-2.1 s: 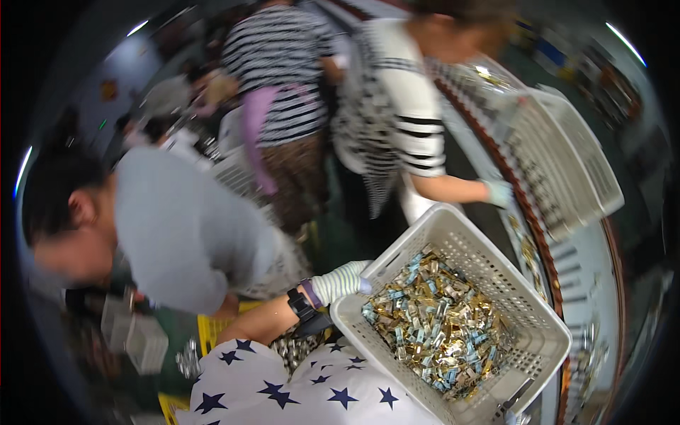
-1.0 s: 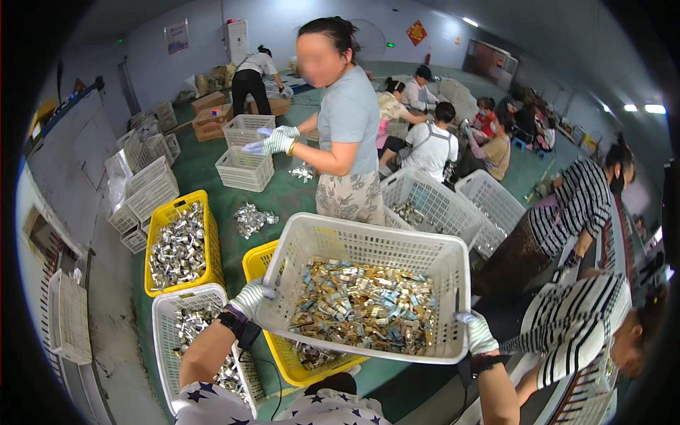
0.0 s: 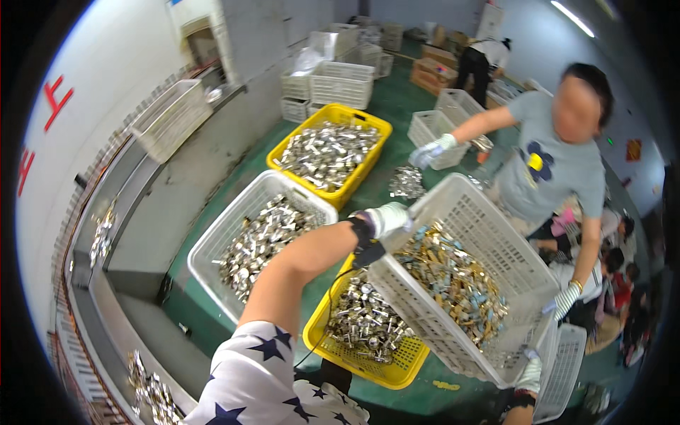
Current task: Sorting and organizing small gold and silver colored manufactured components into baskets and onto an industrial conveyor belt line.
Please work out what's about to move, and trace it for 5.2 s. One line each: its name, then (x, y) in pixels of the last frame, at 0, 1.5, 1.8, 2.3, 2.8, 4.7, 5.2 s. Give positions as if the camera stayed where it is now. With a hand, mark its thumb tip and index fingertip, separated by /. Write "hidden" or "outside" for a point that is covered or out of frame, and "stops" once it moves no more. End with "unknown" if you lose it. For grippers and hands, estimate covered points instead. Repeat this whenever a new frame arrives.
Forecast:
bunch of gold and silver clips: (103, 234) (103, 234) (103, 234) (103, 234) (103, 234) (104, 258) (101, 252)
left hand: (413, 228)/(413, 226) outside outside outside (168, 407)/(177, 405) (115, 272)/(108, 278) (105, 255)/(104, 263)
right hand: (531, 352)/(527, 347) (210, 332)/(211, 328) (164, 379)/(171, 378) outside/(188, 424) (146, 354)/(145, 346) (118, 255)/(112, 246) (110, 250)/(111, 248)

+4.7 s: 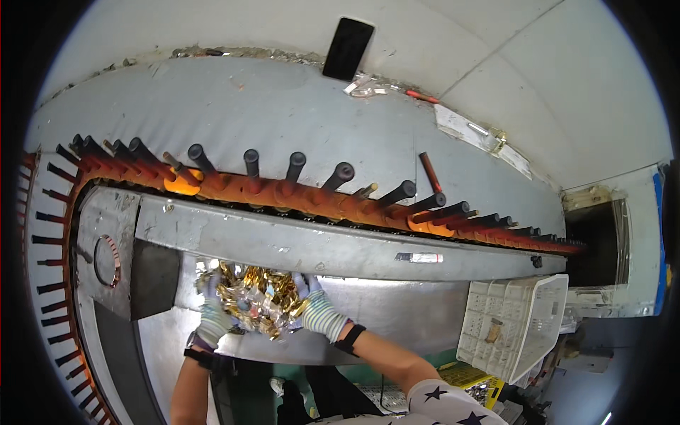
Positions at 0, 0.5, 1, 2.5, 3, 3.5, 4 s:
bunch of gold and silver clips: (255, 297) (260, 298) (251, 316) outside stops
left hand: (247, 310)/(217, 272) (266, 325)/(240, 281) (271, 341)/(230, 294) outside outside outside outside
right hand: (291, 315)/(297, 270) (290, 318)/(292, 277) (292, 311)/(284, 293) outside outside (344, 283)/(344, 263) (335, 308)/(338, 298)

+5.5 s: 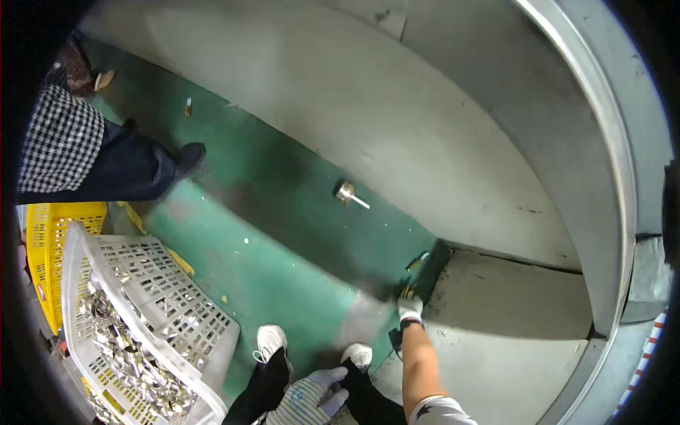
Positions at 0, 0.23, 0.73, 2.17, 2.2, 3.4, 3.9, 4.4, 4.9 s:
small handful of gold clips: (409, 289) (416, 260) (368, 268) outside outside outside hidden hidden hidden
left hand: (346, 396)/(346, 375) (337, 398)/(338, 376) (357, 375)/(331, 339) unknown
right hand: (414, 296)/(414, 295) (411, 264)/(416, 266) (361, 288)/(365, 279) outside outside outside unknown

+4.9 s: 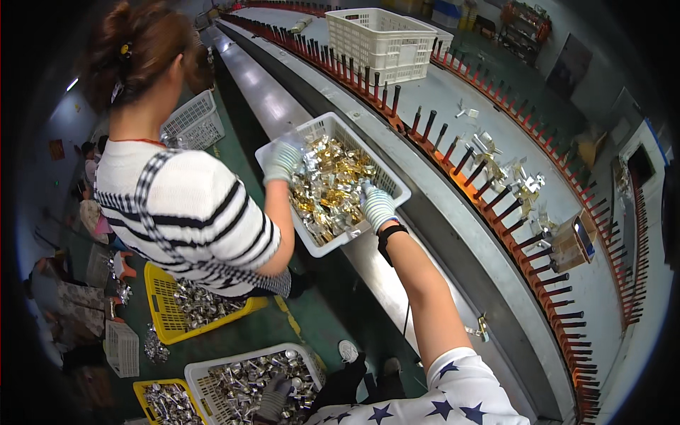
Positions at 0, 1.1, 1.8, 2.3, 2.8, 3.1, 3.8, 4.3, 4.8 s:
small gold clip: (482, 326) (414, 275) hidden hidden hidden hidden hidden hidden hidden
left hand: (289, 385)/(287, 379) (323, 410)/(320, 404) (334, 375)/(320, 369) (335, 371)/(325, 362) (314, 372)/(314, 370) (317, 412)/(315, 412) outside outside unknown
right hand: (364, 201)/(365, 187) (418, 275)/(420, 260) (347, 298)/(353, 291) (349, 295)/(355, 293) (285, 246)/(275, 239) (265, 259)/(256, 246) outside outside unknown

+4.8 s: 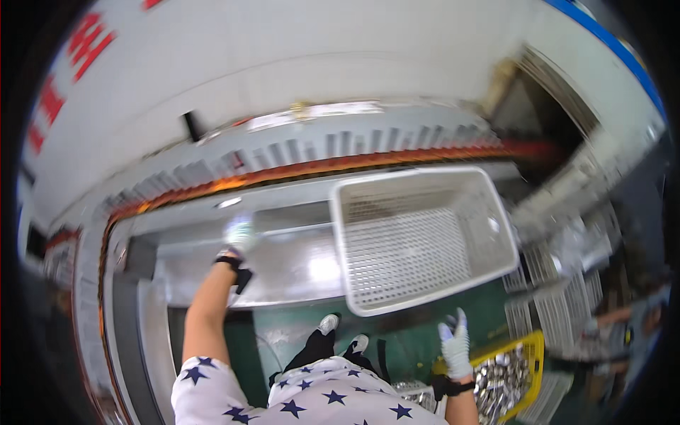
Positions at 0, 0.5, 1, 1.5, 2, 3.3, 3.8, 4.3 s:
stack of empty white baskets: (422, 240) (414, 245) (409, 246) (393, 244) stops
utility knife: (227, 203) (230, 206) (264, 192) (606, 205) hidden hidden hidden hidden
curved metal bracket: hidden hidden hidden hidden hidden hidden (466, 208) (529, 232)
left hand: (261, 237)/(254, 221) (229, 222)/(231, 208) (238, 190)/(241, 195) (625, 190)/(612, 182) unknown
right hand: (445, 327)/(462, 310) (497, 267)/(520, 277) (482, 270)/(483, 265) (510, 294)/(506, 284) (556, 298)/(554, 293) (540, 309)/(536, 308) (538, 287)/(534, 286) (543, 237)/(529, 238)

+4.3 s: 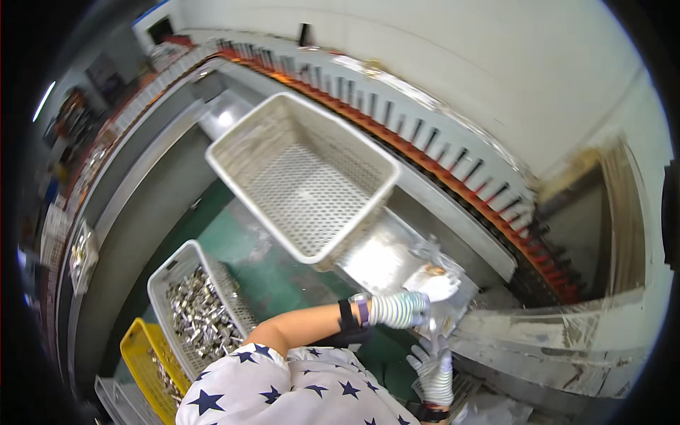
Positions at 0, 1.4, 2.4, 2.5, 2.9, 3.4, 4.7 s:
curved metal bracket: (433, 324) (132, 169) (89, 145) (91, 155) hidden hidden hidden
left hand: (423, 322)/(424, 317) (122, 189)/(126, 189) (66, 189)/(65, 189) (64, 190)/(63, 189) (74, 198)/(75, 186) (84, 197)/(85, 184) (75, 194)/(76, 188)
right hand: (441, 350)/(436, 338) (131, 170)/(133, 161) (90, 150)/(89, 150) (92, 156)/(92, 158) (103, 165)/(108, 151) (94, 183)/(95, 171) (76, 186)/(77, 182)

